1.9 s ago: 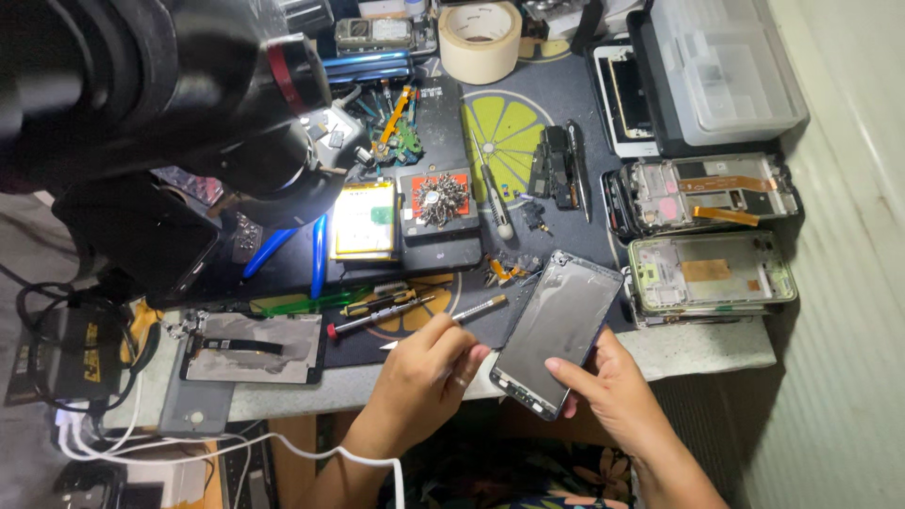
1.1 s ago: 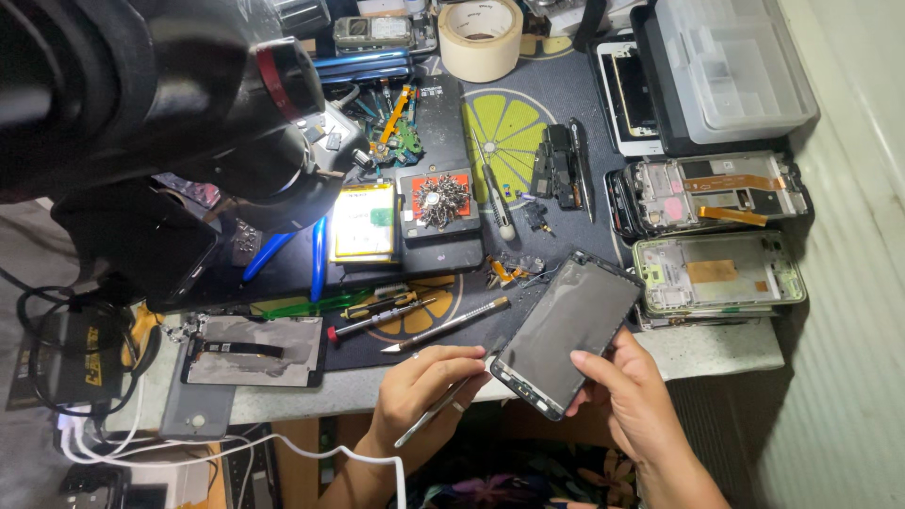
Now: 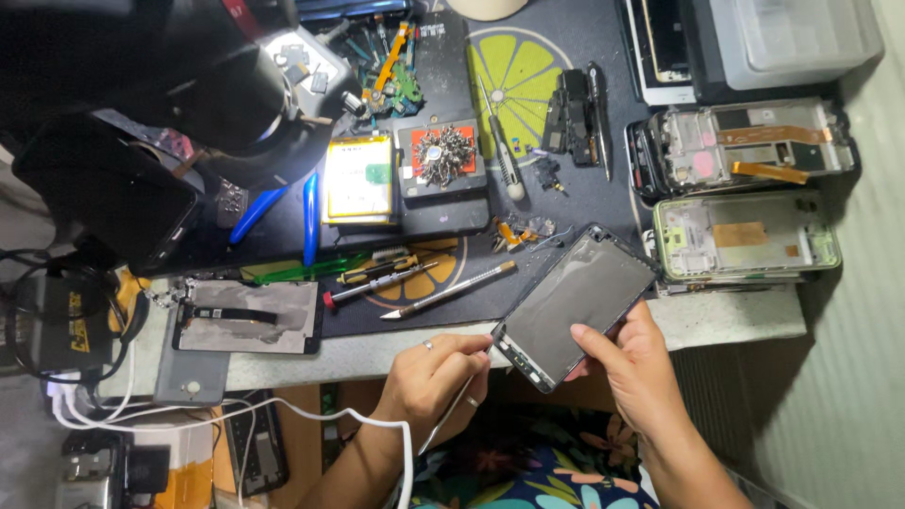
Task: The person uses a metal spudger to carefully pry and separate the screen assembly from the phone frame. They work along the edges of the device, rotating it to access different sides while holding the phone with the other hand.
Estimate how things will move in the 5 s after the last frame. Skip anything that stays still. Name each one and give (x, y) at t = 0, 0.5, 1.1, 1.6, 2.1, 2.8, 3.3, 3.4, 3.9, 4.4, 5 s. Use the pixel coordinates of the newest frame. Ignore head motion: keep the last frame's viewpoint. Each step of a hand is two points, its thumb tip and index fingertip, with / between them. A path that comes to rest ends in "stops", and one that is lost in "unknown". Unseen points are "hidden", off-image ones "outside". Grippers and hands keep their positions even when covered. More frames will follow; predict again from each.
thin metal spudger: (455, 400) (452, 405) (487, 387) (479, 394) (475, 397) (475, 396) (467, 415) (467, 415) (477, 403) (513, 360) (540, 333)
left hand: (483, 365)/(477, 362) (475, 371)/(469, 369) (504, 368)/(499, 345) (498, 377)/(488, 357) (494, 385)/(487, 362) (494, 382)/(482, 366) (489, 388)/(475, 378) (487, 389)/(476, 380) (497, 385)/(486, 370) (530, 352)/(521, 330) (555, 323)/(550, 299)

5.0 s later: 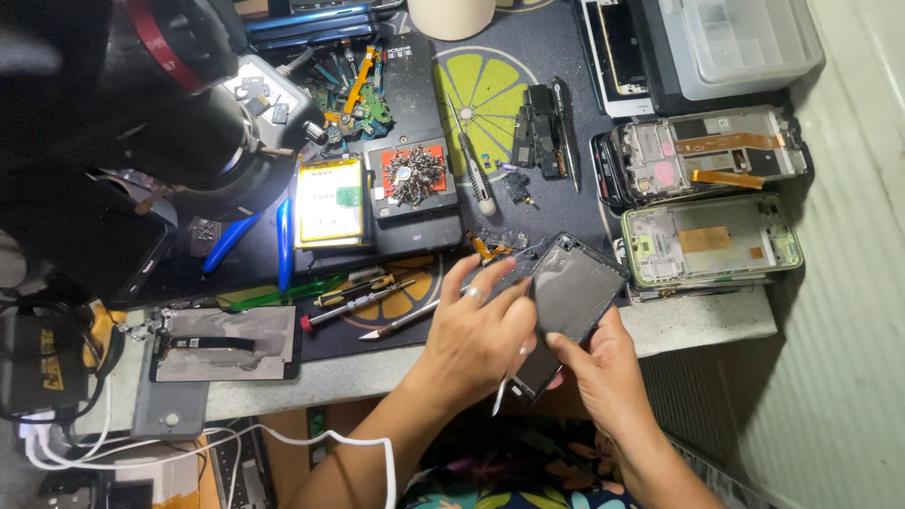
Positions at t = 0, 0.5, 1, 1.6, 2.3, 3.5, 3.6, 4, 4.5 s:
black phone frame with grey panel: (563, 314) (563, 313) (552, 313) (552, 311) (554, 311) (579, 311) (587, 306) (573, 318) (566, 314)
thin metal spudger: (516, 346) (511, 342) (446, 404) (450, 402) (473, 386) (500, 325) (501, 332) (490, 329) (477, 332)
left hand: (531, 335)/(524, 312) (522, 334)/(518, 302) (473, 366)/(481, 351) (476, 362)/(476, 354) (489, 351)/(490, 332) (524, 305)/(503, 302) (528, 322)/(508, 308) (515, 321)/(492, 319) (507, 328)/(496, 319)
right hand: (549, 335)/(567, 285) (555, 335)/(569, 291) (550, 329)/(564, 290) (551, 331)/(563, 289) (548, 329)/(563, 286) (583, 337)/(597, 285) (586, 333)/(600, 284) (578, 343)/(583, 287) (575, 337)/(578, 284)

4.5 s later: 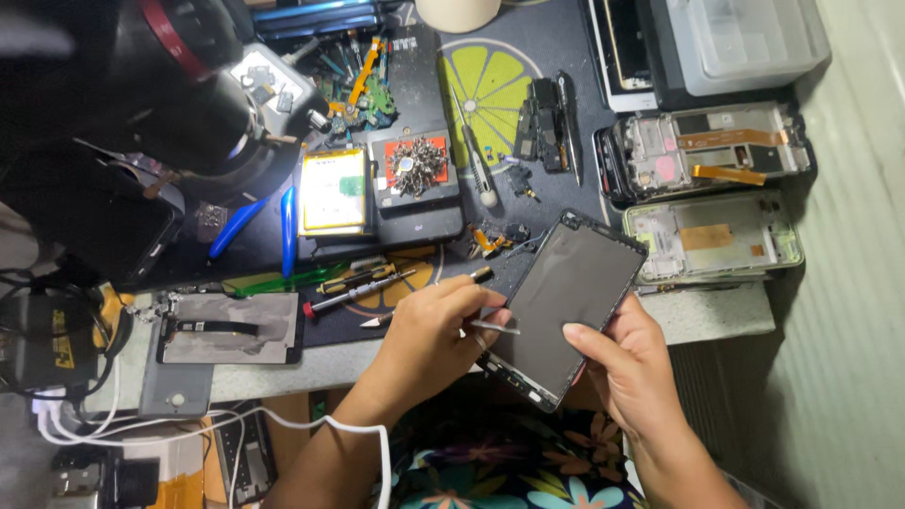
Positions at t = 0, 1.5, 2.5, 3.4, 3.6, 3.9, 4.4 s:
black phone frame with grey panel: (563, 308) (561, 316) (554, 327) (557, 338) (553, 339) (543, 345) (535, 349)
thin metal spudger: (474, 322) (507, 340) (477, 320) (505, 355) (481, 334) (436, 294) (489, 349)
left hand: (503, 319)/(493, 310) (508, 342)/(498, 325) (495, 308)/(494, 292) (503, 344)/(490, 335) (496, 312)/(473, 316) (487, 313)/(473, 297) (497, 324)/(517, 296)
right hand: (572, 331)/(576, 279) (560, 336)/(566, 296) (568, 340)/(566, 289) (565, 352)/(565, 315) (564, 350)/(562, 316) (560, 351)/(552, 315) (548, 357)/(544, 313)

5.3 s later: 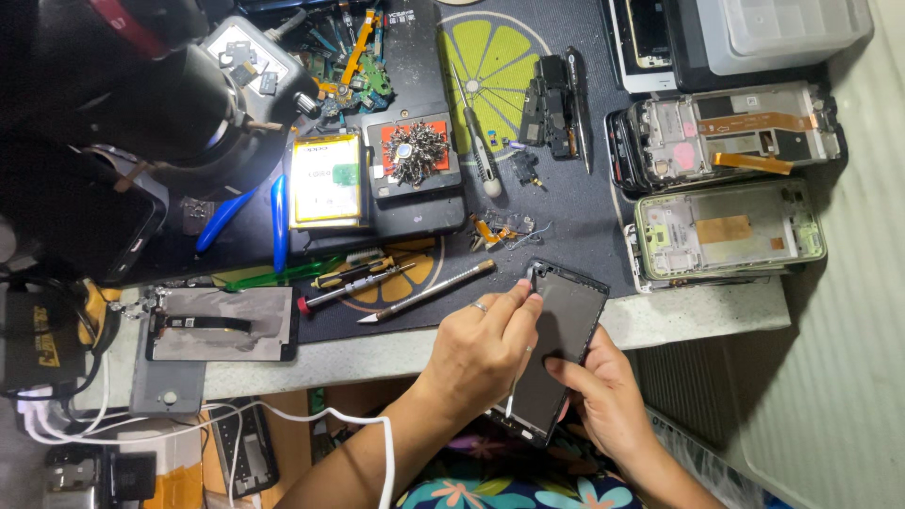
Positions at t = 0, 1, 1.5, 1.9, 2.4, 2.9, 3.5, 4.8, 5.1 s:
thin metal spudger: (520, 346) (517, 350) (522, 354) (522, 355) (514, 363) (482, 415) (496, 402) (476, 433) (480, 421)
left hand: (530, 328)/(533, 296) (530, 329)/(532, 304) (538, 334)/(532, 317) (537, 328)/(536, 305) (530, 339)/(529, 314) (502, 388)/(499, 367) (514, 378)/(509, 350) (492, 413)/(491, 388) (497, 401)/(495, 377)

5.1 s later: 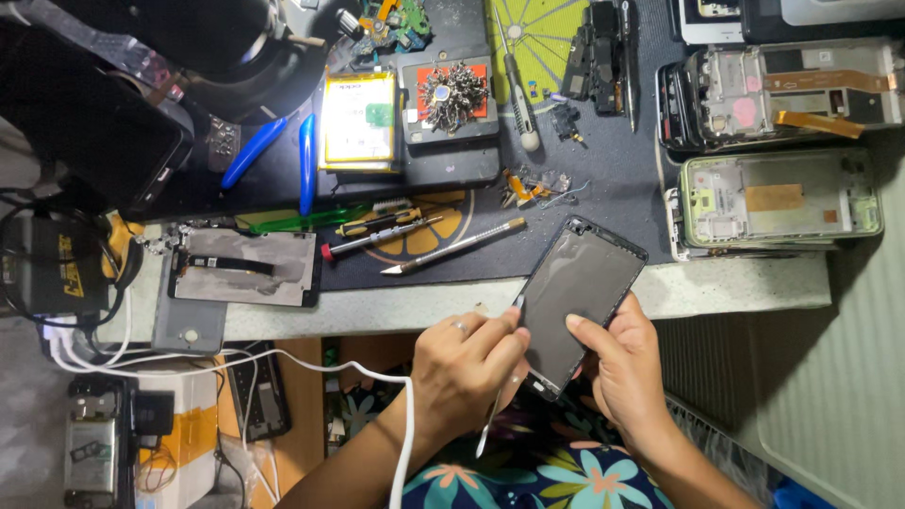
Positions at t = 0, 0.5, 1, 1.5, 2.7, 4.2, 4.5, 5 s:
thin metal spudger: (501, 379) (507, 372) (505, 373) (501, 388) (508, 369) (522, 336) (514, 349) (523, 339)
left hand: (518, 360)/(519, 336) (527, 355)/(527, 326) (523, 356)/(523, 326) (524, 364)/(524, 333) (529, 348)/(533, 325) (543, 318)/(543, 294) (533, 320)/(533, 311) (542, 310)/(540, 299)

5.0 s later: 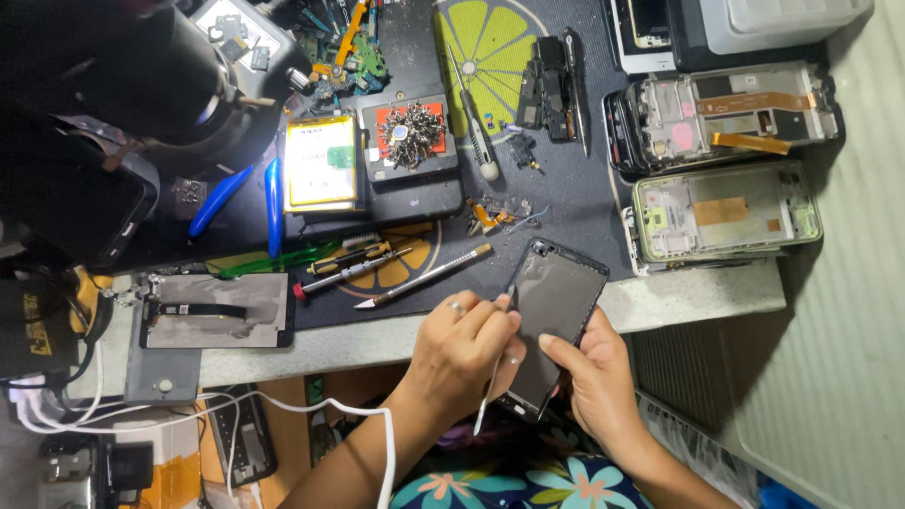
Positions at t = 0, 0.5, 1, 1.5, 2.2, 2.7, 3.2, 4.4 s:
black phone frame with grey panel: (544, 328) (547, 330) (549, 331) (546, 332) (546, 330) (543, 333) (546, 343) (539, 354)
thin metal spudger: (495, 365) (500, 354) (498, 359) (452, 381) (471, 396) (449, 380) (482, 370) (495, 353)
left hand: (511, 335)/(508, 324) (518, 327)/(515, 316) (515, 339)/(516, 320) (483, 335)/(488, 327) (486, 373)/(492, 351) (478, 326)/(477, 317) (513, 307)/(500, 301) (505, 291)/(490, 295)
right hand: (546, 341)/(550, 297) (546, 340)/(550, 300) (547, 343)/(551, 300) (550, 338)/(554, 300) (550, 341)/(555, 300) (553, 341)/(558, 299) (558, 357)/(553, 308) (552, 365)/(547, 313)

